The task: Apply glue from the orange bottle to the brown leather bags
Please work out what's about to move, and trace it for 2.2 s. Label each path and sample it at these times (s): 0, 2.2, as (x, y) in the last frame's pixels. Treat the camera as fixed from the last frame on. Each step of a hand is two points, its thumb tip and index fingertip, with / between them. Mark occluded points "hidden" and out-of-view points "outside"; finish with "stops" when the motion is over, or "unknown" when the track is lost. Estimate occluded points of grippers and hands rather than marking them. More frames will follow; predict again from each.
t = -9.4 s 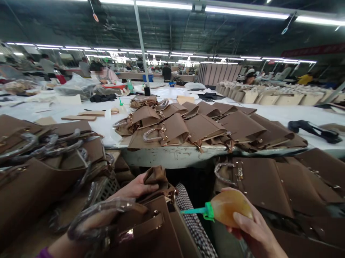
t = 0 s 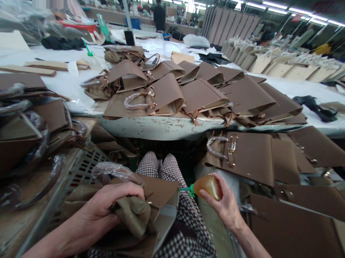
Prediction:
orange glue bottle with green nozzle: (208, 188) (204, 200)
right hand: (202, 190)/(209, 177) (201, 193)/(202, 193)

